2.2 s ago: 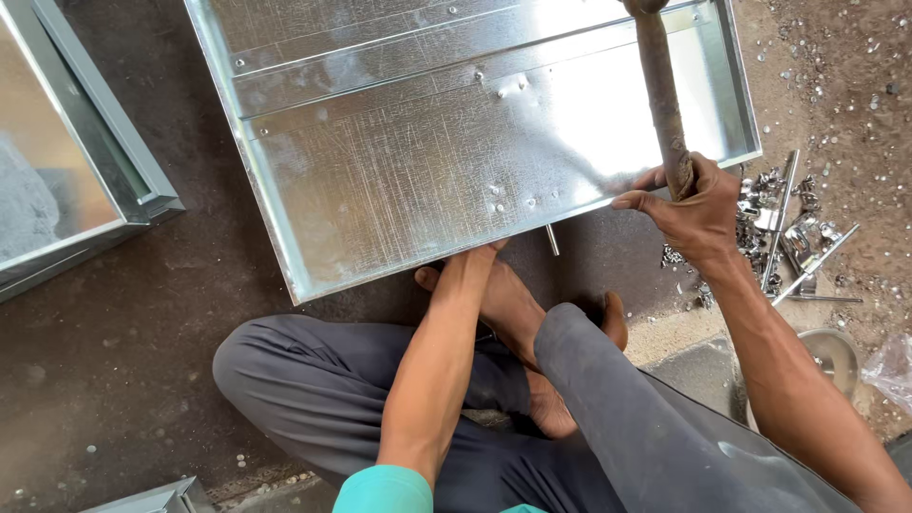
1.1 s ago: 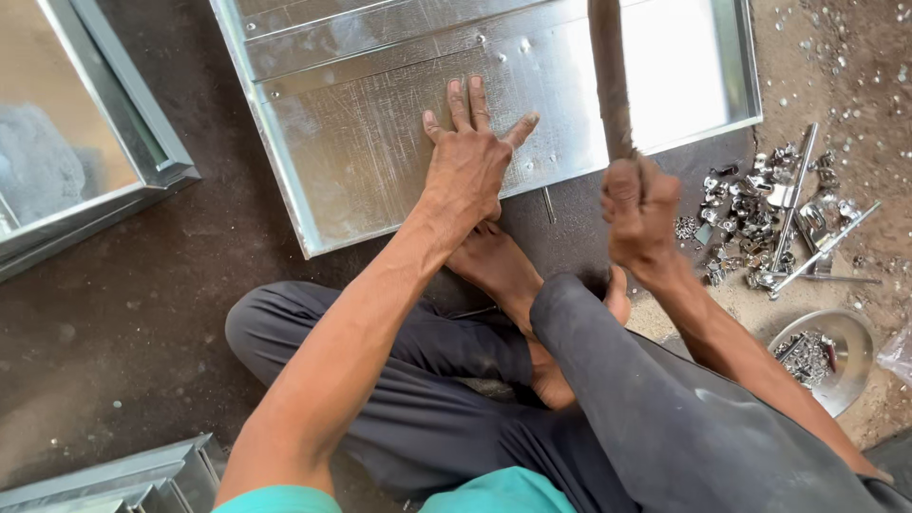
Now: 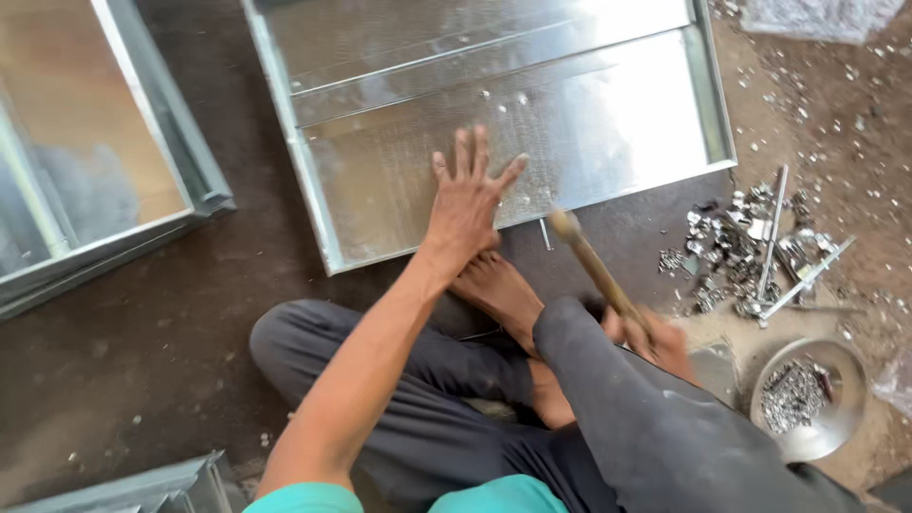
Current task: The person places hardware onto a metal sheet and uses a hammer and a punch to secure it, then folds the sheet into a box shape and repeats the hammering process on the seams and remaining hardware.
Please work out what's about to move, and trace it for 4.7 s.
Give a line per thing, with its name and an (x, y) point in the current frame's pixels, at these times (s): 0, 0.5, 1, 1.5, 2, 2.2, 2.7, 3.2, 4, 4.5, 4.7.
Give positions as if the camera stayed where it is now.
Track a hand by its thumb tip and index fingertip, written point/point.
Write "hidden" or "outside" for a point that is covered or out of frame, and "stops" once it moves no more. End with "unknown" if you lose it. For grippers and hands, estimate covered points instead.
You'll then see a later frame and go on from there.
galvanized sheet metal door panel: (492, 100) (460, 112) outside outside outside outside outside outside hidden hidden hidden
metal door panel with round pale spot: (78, 135) (78, 135) (78, 135) (78, 135) (78, 135) (78, 135) outside (52, 22) outside stops
wooden-handled ball-peen hammer: (601, 278) (561, 149) stops
left hand: (476, 227)/(512, 160) (423, 181)/(440, 145) outside outside outside outside outside (309, 211)/(306, 189) (466, 198)/(465, 189) (579, 259)/(589, 212) (558, 284)/(604, 196)
right hand: (625, 324)/(632, 320) (605, 115)/(646, 32) (563, 200)/(543, 188) outside outside outside (62, 166)/(17, 124) outside (600, 53)/(600, 47) (531, 139)/(468, 188) (538, 148)/(482, 190)

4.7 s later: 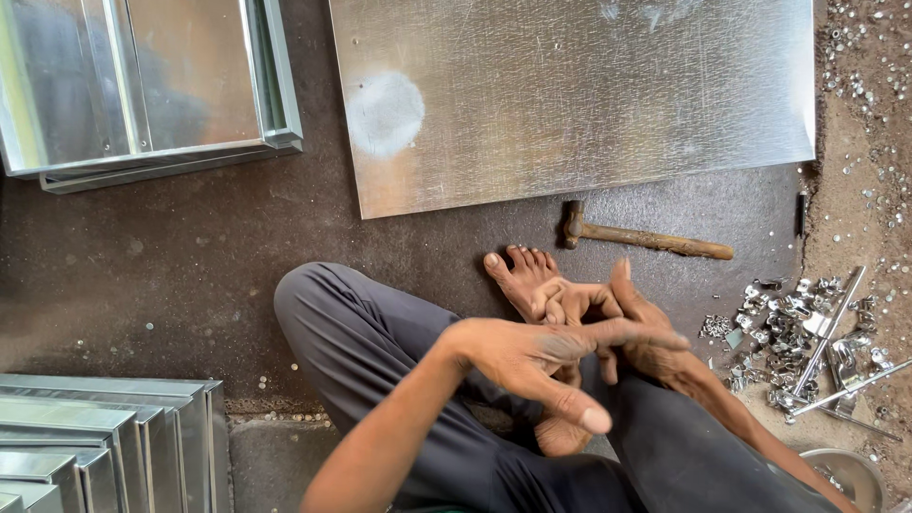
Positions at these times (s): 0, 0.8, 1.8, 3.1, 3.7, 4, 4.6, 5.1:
metal door panel with round pale spot: (573, 88) (582, 35) (554, 150) (568, 165) stops
wooden-handled ball-peen hammer: (644, 239) (644, 239) (644, 239) (644, 239) (767, 353) (770, 371) (688, 374) (668, 370)
left hand: (609, 426)/(673, 344) (461, 37)/(493, 70) (462, 243)/(460, 235) (688, 331)/(682, 313) (659, 298)/(661, 290) (673, 303)/(664, 287) (660, 285)/(663, 282) (664, 305)/(673, 295)
right hand: (613, 263)/(548, 284) (519, 116)/(577, 78) (666, 243)/(665, 241) (705, 347)/(711, 332) (738, 386)/(733, 386) (727, 414)/(747, 390) (706, 405)/(720, 390) (762, 316)/(755, 301)

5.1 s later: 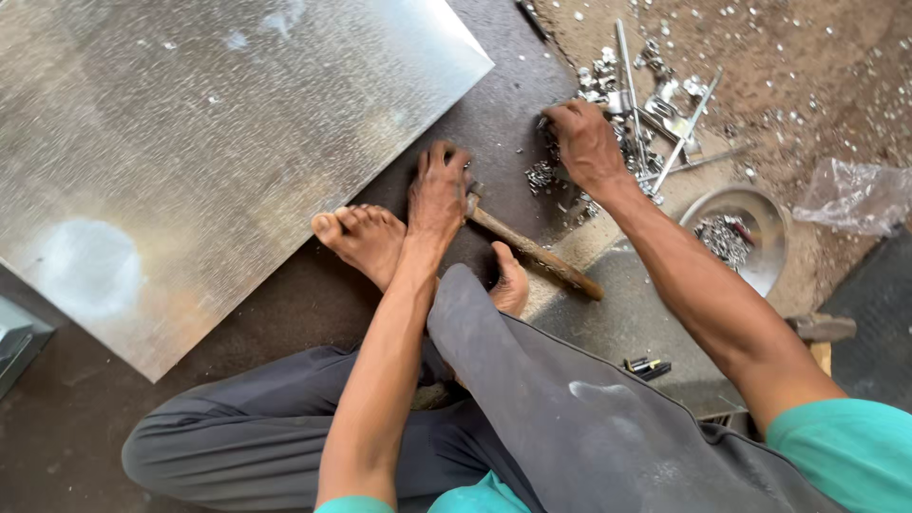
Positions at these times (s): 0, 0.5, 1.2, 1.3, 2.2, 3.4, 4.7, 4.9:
metal latch with long rod: (681, 130) (686, 89) (472, 15) (356, 111) (348, 182) (267, 128) (202, 156) (166, 174)
small metal rod bracket: hidden hidden (250, 179) (250, 179) (369, 232) (296, 92) (235, 126) (197, 137)
small metal rod bracket: hidden hidden (234, 225) (234, 225) (265, 166) (243, 144) (183, 176) (145, 190)
small metal latch catch: hidden hidden (231, 199) (231, 199) hidden (288, 192) (244, 191) (208, 202)
left hand: (468, 178)/(467, 163) (464, 152)/(468, 163) (166, 216)/(145, 201) (194, 244)/(176, 226) (261, 168)/(252, 154) (276, 206)/(270, 190) (683, 351)/(720, 315) (717, 370)/(739, 347)
right hand: (560, 117)/(547, 107) (679, 101)/(710, 60) (325, 283)/(328, 263) (351, 151)/(362, 154) (367, 173)/(359, 180) (300, 159)/(278, 147) (238, 186)/(216, 176) (202, 191)/(182, 185)

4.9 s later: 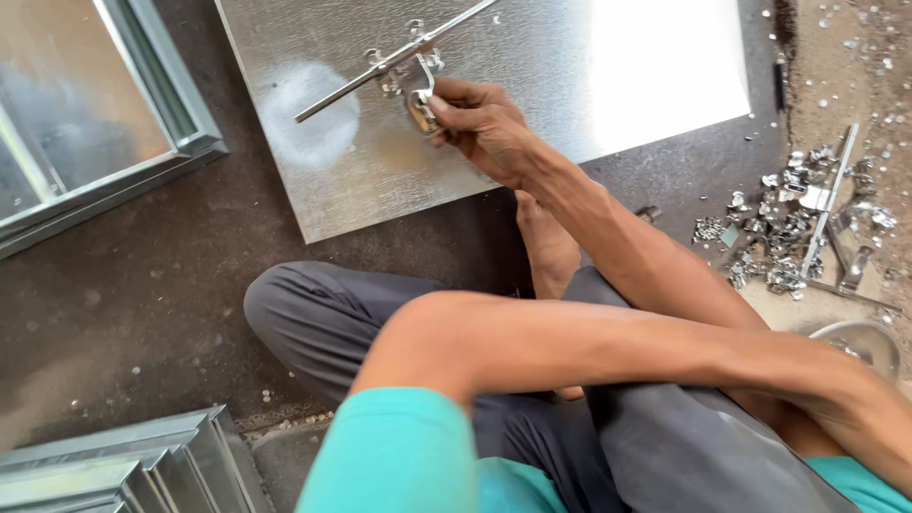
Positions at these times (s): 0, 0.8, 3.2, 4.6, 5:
metal latch with long rod: (406, 68) (501, 132) hidden (508, 118) (506, 124)
small metal rod bracket: (425, 46) (496, 113) hidden hidden (449, 43)
small metal rod bracket: (382, 73) (493, 156) (489, 146) stops
small metal latch catch: (422, 111) (538, 142) hidden hidden (509, 120)
black marker pen: hidden hidden (557, 134) (495, 148) (519, 30)
left hand: (850, 493)/(860, 480) (474, 153)/(473, 124) unknown
right hand: (437, 101)/(415, 86) (544, 133)/(527, 115) (555, 133)/(556, 125) (490, 155)/(485, 141) (522, 35)/(517, 31)

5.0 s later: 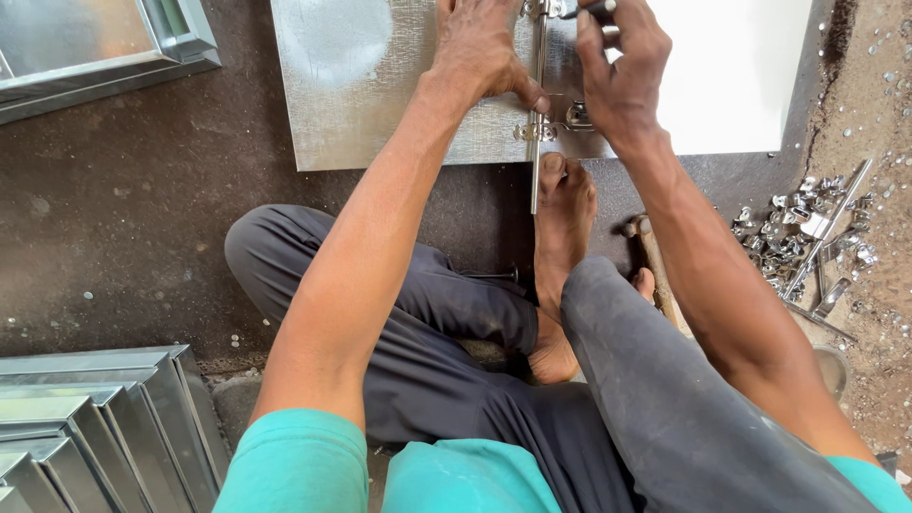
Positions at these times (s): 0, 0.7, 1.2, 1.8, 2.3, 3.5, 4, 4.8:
metal latch with long rod: (543, 108) (542, 108) (543, 107) (549, 109) (527, 100) (527, 104) (526, 166) (528, 225)
small metal latch catch: (577, 114) (577, 114) (577, 114) (577, 114) (577, 114) (577, 114) (595, 127) (683, 180)
black marker pen: (591, 7) (556, 1) (551, 3) (619, 119) (632, 110) (653, 128) (624, 155) (676, 185)
left hand: (543, 113)/outside (542, 114)/outside (542, 113)/outside (556, 105)/(536, 21) (525, 107)/(518, 89) (556, 131)/(559, 96) (510, 197)/(553, 162) (374, 68)/(402, 88)
right hand: (593, 14)/(588, 8) (555, 6)/(556, 1) (548, 10)/(549, 5) (635, 111)/(613, 123) (617, 113)/(617, 103) (637, 134)/(633, 121) (587, 145)/(594, 135) (809, 93)/(775, 108)

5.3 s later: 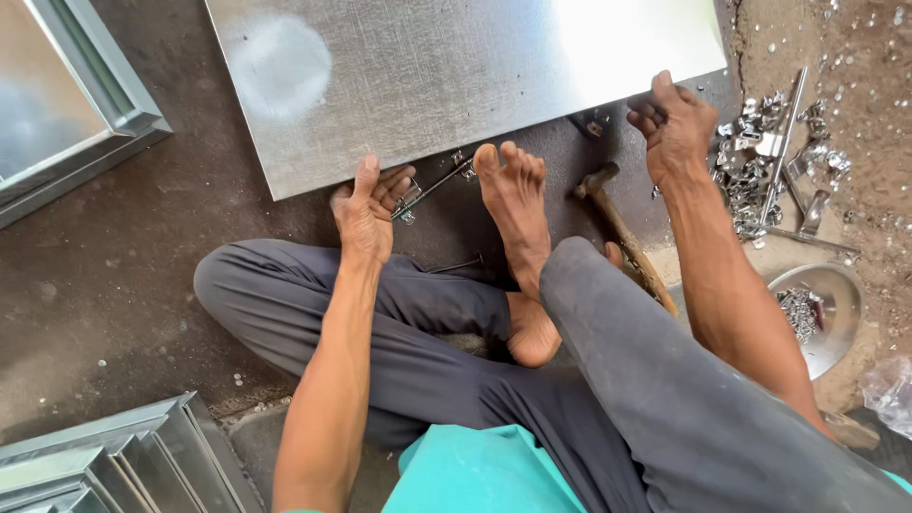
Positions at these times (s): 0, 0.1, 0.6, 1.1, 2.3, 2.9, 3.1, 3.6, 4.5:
wooden-handled ball-peen hammer: (628, 239) (628, 239) (628, 239) (649, 233) (606, 150) (640, 168) (625, 148) (636, 162) (613, 184)
steel punch: hidden hidden hidden (440, 120) (478, 105) (479, 106) (474, 100) (487, 113) (505, 113)
left hand: (369, 162)/(386, 163) (372, 164)/(387, 163) (427, 203)/(426, 211) (454, 123)/(455, 109) (483, 113)/(484, 102) (482, 116)/(482, 103) (481, 111)/(486, 96) (491, 123)/(491, 113) (502, 121)/(501, 111)
right hand: (663, 75)/(655, 89) (662, 75)/(657, 90) (655, 122)/(656, 122) (662, 266)/(667, 264) (629, 221)/(627, 182) (662, 226)/(664, 191) (640, 223)/(634, 196) (655, 237)/(653, 204) (638, 249)/(642, 219)

